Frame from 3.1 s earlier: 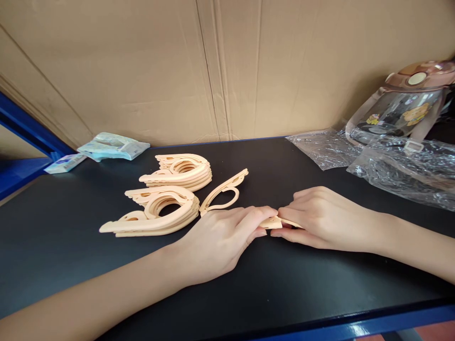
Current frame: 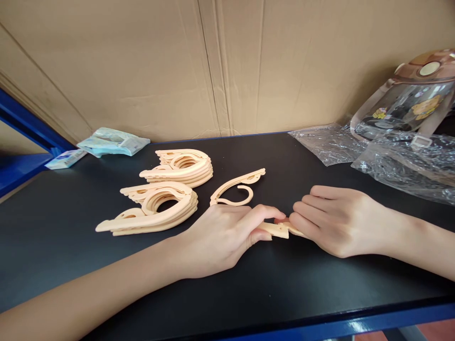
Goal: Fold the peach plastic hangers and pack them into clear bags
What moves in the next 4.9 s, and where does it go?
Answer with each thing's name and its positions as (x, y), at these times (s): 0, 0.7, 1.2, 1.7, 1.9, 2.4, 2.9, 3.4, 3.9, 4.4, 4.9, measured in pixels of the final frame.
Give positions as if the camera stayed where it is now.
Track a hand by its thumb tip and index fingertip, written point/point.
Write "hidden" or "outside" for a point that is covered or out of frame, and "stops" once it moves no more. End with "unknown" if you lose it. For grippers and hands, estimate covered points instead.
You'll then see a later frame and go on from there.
left hand: (268, 231)/(279, 219) (270, 237)/(276, 230) (269, 238)/(278, 236) (269, 238)/(279, 234) (268, 236)/(279, 230) (266, 232)/(276, 227) (269, 235)/(280, 220) (263, 229)/(277, 219) (264, 229)/(280, 217) (269, 231)/(278, 227) (270, 233)/(278, 224)
right hand: (293, 217)/(310, 229) (297, 221)/(309, 233) (287, 232)/(312, 238) (284, 235)/(312, 237) (284, 235)/(311, 235) (284, 229)/(312, 237) (280, 229)/(312, 230) (282, 225)/(310, 231) (281, 227)/(309, 231) (279, 239)/(310, 232) (284, 247)/(317, 236)

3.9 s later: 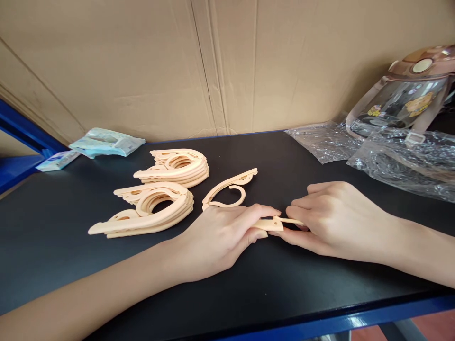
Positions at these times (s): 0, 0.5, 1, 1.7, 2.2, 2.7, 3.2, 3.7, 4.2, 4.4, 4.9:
peach plastic folding hanger: (215, 194) (215, 194) (217, 194) (220, 191) (263, 218) (261, 221) (266, 202) (279, 207) (276, 203) (274, 201) (266, 208)
left hand: (260, 228)/(276, 216) (265, 230)/(274, 226) (266, 232)/(274, 223) (263, 237)/(260, 237) (260, 224)/(269, 223) (263, 226)/(268, 221) (251, 214)/(271, 204) (244, 211)/(267, 204) (249, 211)/(269, 199) (255, 215)/(268, 196) (269, 233)/(260, 181)
right hand: (277, 226)/(305, 229) (275, 238)/(305, 230) (280, 246)/(313, 234) (282, 252)/(305, 224) (281, 228)/(292, 201) (278, 242)/(284, 222) (296, 186)/(283, 188) (296, 174)/(280, 182) (283, 182)/(275, 179) (280, 189)/(271, 189) (278, 236)/(264, 196)

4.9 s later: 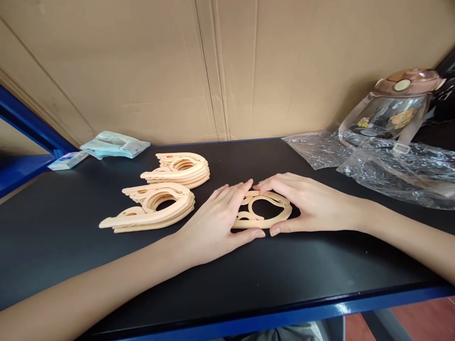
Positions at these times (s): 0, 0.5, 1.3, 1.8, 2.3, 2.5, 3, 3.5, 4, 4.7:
peach plastic folding hanger: (261, 208) (259, 207) (214, 159) (132, 195) (146, 198) (147, 199) (150, 202) (147, 200) stops
clear plastic bag: (316, 150) (316, 150) (316, 150) (316, 150) (316, 150) (316, 150) (316, 150) (316, 150) (316, 150) (277, 166)
left hand: (263, 232)/(256, 184) (261, 228)/(256, 183) (221, 185)/(214, 134) (126, 206)/(137, 175) (140, 217)/(152, 180) (142, 220)/(152, 182) (129, 223)/(135, 182) (135, 213)/(138, 181) (158, 193)/(161, 158) (247, 249)/(260, 204)
right hand: (270, 234)/(259, 198) (271, 237)/(256, 188) (298, 198)/(274, 155) (270, 208)/(255, 187) (267, 207)/(254, 189) (267, 208)/(254, 190) (266, 208)/(253, 191) (264, 206)/(254, 191) (265, 201)/(255, 186) (287, 165)/(280, 168)

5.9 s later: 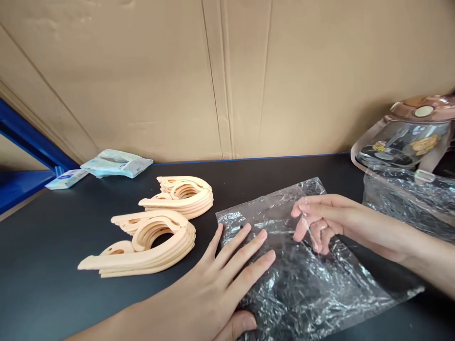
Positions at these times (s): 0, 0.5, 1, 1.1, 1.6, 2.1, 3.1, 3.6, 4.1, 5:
clear plastic bag: (306, 265) (305, 269) (299, 283) (299, 284) (302, 275) (303, 280) (302, 279) (301, 279) hidden hidden
peach plastic folding hanger: (179, 191) (179, 191) (179, 191) (179, 191) (179, 191) (179, 191) (177, 182) (352, 180) (347, 253) (268, 233)
left hand: (252, 317)/(278, 261) (254, 325)/(274, 254) outside/(264, 234) outside/(261, 230) outside/(255, 228) outside/(258, 231) unknown
right hand: (299, 206)/(291, 220) (302, 247)/(282, 245) (308, 335)/(259, 256) outside/(257, 254) (351, 167)/(364, 191) (204, 209)/(186, 169) (185, 199)/(171, 173) (351, 198)/(340, 163) (367, 272)/(326, 214) (302, 242)/(297, 203)

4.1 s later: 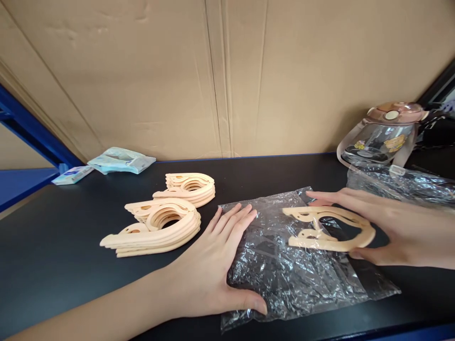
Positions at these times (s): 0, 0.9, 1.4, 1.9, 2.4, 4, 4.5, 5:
clear plastic bag: hidden hidden (293, 258) (294, 259) (295, 259) (284, 257) (289, 254) (291, 253)
peach plastic folding hanger: (330, 228) (264, 218) (260, 219) (262, 222) (262, 223) (256, 217) stops
peach plastic folding hanger: (186, 186) (186, 186) (186, 186) (186, 186) (186, 186) (184, 182) (256, 201) (360, 228)
right hand: (346, 243)/(312, 196) (293, 223)/(289, 191) (300, 226)/(290, 203) (313, 239)/(294, 209) (317, 241)/(295, 208) (201, 191)/(178, 160) unknown

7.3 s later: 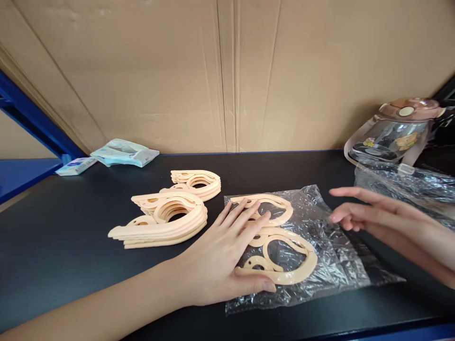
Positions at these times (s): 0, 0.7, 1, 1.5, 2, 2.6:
peach plastic folding hanger: (193, 181) (193, 181) (193, 179) (307, 168) (353, 223) (290, 212)
right hand: (349, 215)/(326, 198) (210, 202)/(190, 168) (209, 190)/(192, 165) (325, 181)/(312, 149) (370, 237)/(344, 200) (313, 224)/(302, 190)

